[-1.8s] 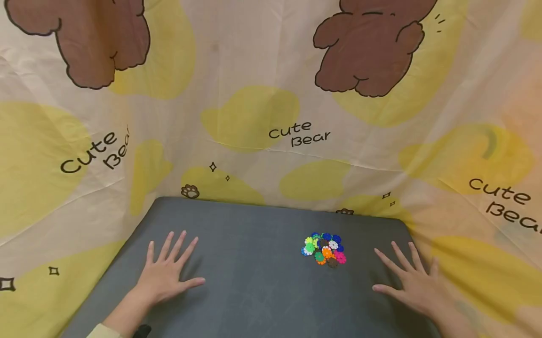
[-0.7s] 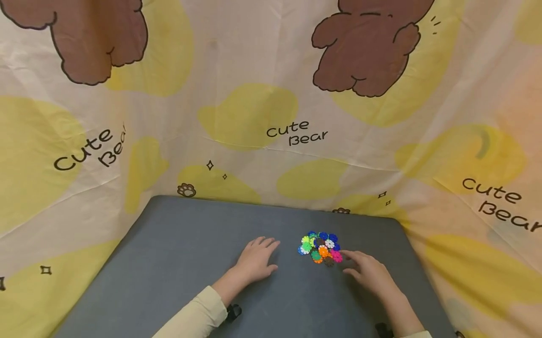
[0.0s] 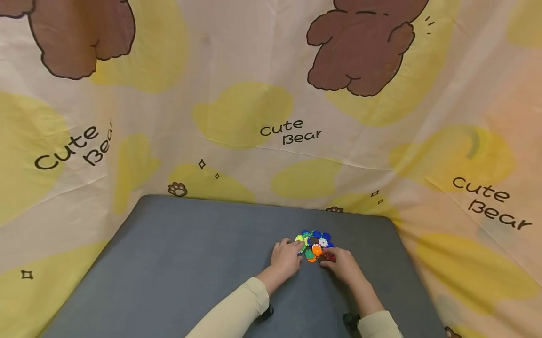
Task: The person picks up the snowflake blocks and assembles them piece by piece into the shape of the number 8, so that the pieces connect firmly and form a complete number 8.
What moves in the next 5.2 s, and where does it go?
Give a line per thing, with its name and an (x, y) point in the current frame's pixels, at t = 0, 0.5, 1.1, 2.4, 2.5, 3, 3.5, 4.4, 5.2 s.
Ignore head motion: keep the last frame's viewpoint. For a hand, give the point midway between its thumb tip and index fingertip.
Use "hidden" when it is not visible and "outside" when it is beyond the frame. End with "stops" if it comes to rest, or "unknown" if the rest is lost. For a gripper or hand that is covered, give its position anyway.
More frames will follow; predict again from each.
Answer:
light green snowflake block: (301, 245) (291, 246) (277, 247) (273, 262) (275, 262) (276, 263) (275, 264) (264, 267) (263, 267)
brown snowflake block: (325, 258) (326, 257) (298, 255) (281, 262) (281, 261) (284, 262) (282, 262) (271, 261) (270, 261)
orange snowflake block: (318, 250) (318, 250) (318, 250) (318, 250) (318, 250) (318, 250) (318, 250) (317, 251) (309, 259)
left hand: (301, 251) (293, 248) (273, 248) (270, 264) (271, 264) (272, 265) (274, 261) (268, 265) (267, 265)
right hand: (319, 260) (319, 264) (296, 258) (277, 264) (278, 263) (280, 263) (280, 264) (312, 252) (313, 260)

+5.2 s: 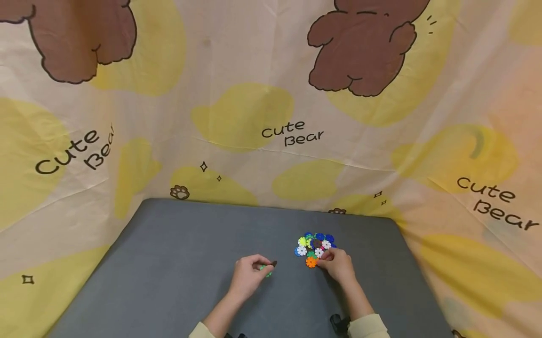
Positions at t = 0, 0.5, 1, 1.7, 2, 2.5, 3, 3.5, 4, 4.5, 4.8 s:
light green snowflake block: (265, 270) (266, 271) (265, 269) (264, 269) (264, 268) (263, 267) (273, 279) (266, 279) stops
orange snowflake block: (312, 262) (310, 264) (301, 268) (284, 265) (282, 267) (280, 260) (282, 264) (274, 263) stops
magenta snowflake block: (334, 257) (334, 257) (334, 257) (334, 257) (334, 257) (334, 257) (334, 257) (333, 256) (333, 255) (333, 256) (319, 258)
right hand: (316, 263) (307, 265) (297, 268) (280, 261) (278, 262) (278, 257) (281, 261) (307, 253) (332, 254) (333, 262) (315, 261)

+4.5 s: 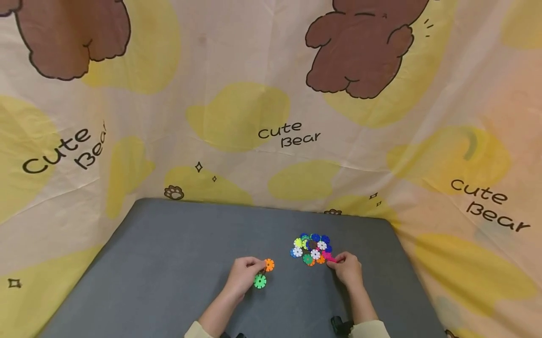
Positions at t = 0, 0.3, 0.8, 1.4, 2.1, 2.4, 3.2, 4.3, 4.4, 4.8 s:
light green snowflake block: (260, 281) (260, 281) (262, 282) (260, 283) (259, 288) (262, 289) stops
brown snowflake block: (264, 273) (264, 274) (266, 274) (265, 277) (265, 283) (267, 281) (266, 285) hidden hidden hidden
orange snowflake block: (269, 265) (269, 265) (271, 266) (271, 268) (270, 275) (272, 274) (271, 278) stops
magenta snowflake block: (329, 257) (315, 259) (284, 266) (281, 268) (279, 274) (281, 270) (278, 271) (275, 269) stops
left hand: (264, 265) (264, 267) (267, 267) (266, 269) (266, 276) (268, 275) (274, 274) (271, 271) stops
right hand: (329, 263) (311, 262) (280, 267) (275, 270) (273, 275) (276, 272) (285, 259) (311, 257) (311, 256) (303, 259)

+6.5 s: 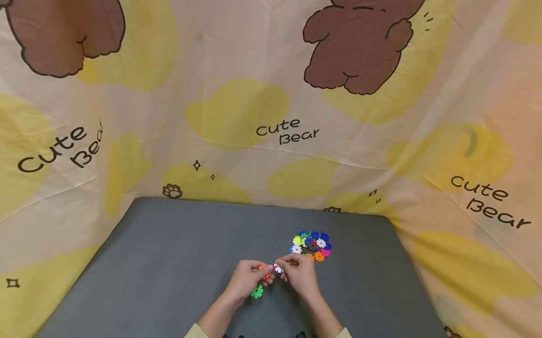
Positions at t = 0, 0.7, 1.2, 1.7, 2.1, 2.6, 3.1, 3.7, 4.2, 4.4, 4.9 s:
light green snowflake block: (257, 291) (264, 292) (278, 298) (272, 301) (269, 300) (269, 299) (266, 299) (265, 301) (263, 300) (260, 301) (256, 304)
brown snowflake block: hidden (267, 284) (274, 289) (268, 291) (265, 290) (264, 289) (262, 290) (261, 290) (260, 290) (259, 291) (257, 293)
orange snowflake block: (265, 275) (269, 275) (270, 280) (263, 282) (261, 281) stops
magenta snowflake block: (273, 268) (273, 266) (272, 270) (266, 273) (263, 272) stops
white snowflake block: (278, 268) (277, 260) (276, 263) (269, 264) (268, 263) (267, 263) (265, 263) (266, 264) stops
orange snowflake block: (319, 256) (319, 256) (319, 256) (319, 257) (318, 257) (318, 257) (318, 262) (298, 257) (279, 261) (277, 263) (275, 267)
left hand: (270, 270) (270, 266) (269, 264) (264, 266) (261, 265) (261, 264) (259, 264) (260, 265) stops
right hand: (274, 261) (277, 260) (276, 258) (286, 254) (307, 250) (314, 258) (313, 266) (294, 260) (276, 264) (273, 265) (271, 269)

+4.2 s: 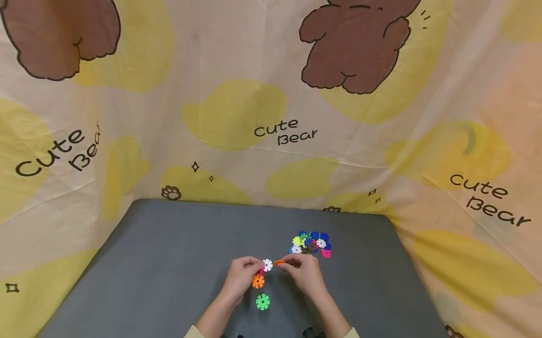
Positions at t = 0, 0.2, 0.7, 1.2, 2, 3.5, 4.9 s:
orange snowflake block: (279, 262) (276, 263) (275, 268) (272, 262) (269, 258) (273, 261) (274, 266)
pink snowflake block: (327, 253) (327, 253) (327, 253) (327, 253) (328, 251) (286, 259) (281, 264)
left hand: (261, 265) (262, 265) (263, 268) (260, 266) (258, 263) (267, 263) (272, 268)
right hand: (275, 265) (273, 266) (270, 270) (282, 259) (325, 251) (283, 256) (277, 261)

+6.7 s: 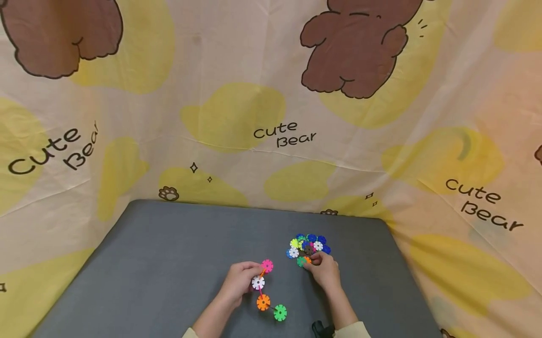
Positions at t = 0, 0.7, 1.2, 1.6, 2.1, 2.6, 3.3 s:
light green snowflake block: (280, 313) (282, 312) (276, 312) (275, 314) (274, 316) (271, 317) (269, 319)
dark green snowflake block: (302, 262) (305, 264) (295, 259) (278, 263) (277, 266) stops
right hand: (305, 263) (306, 265) (295, 259) (277, 265) stops

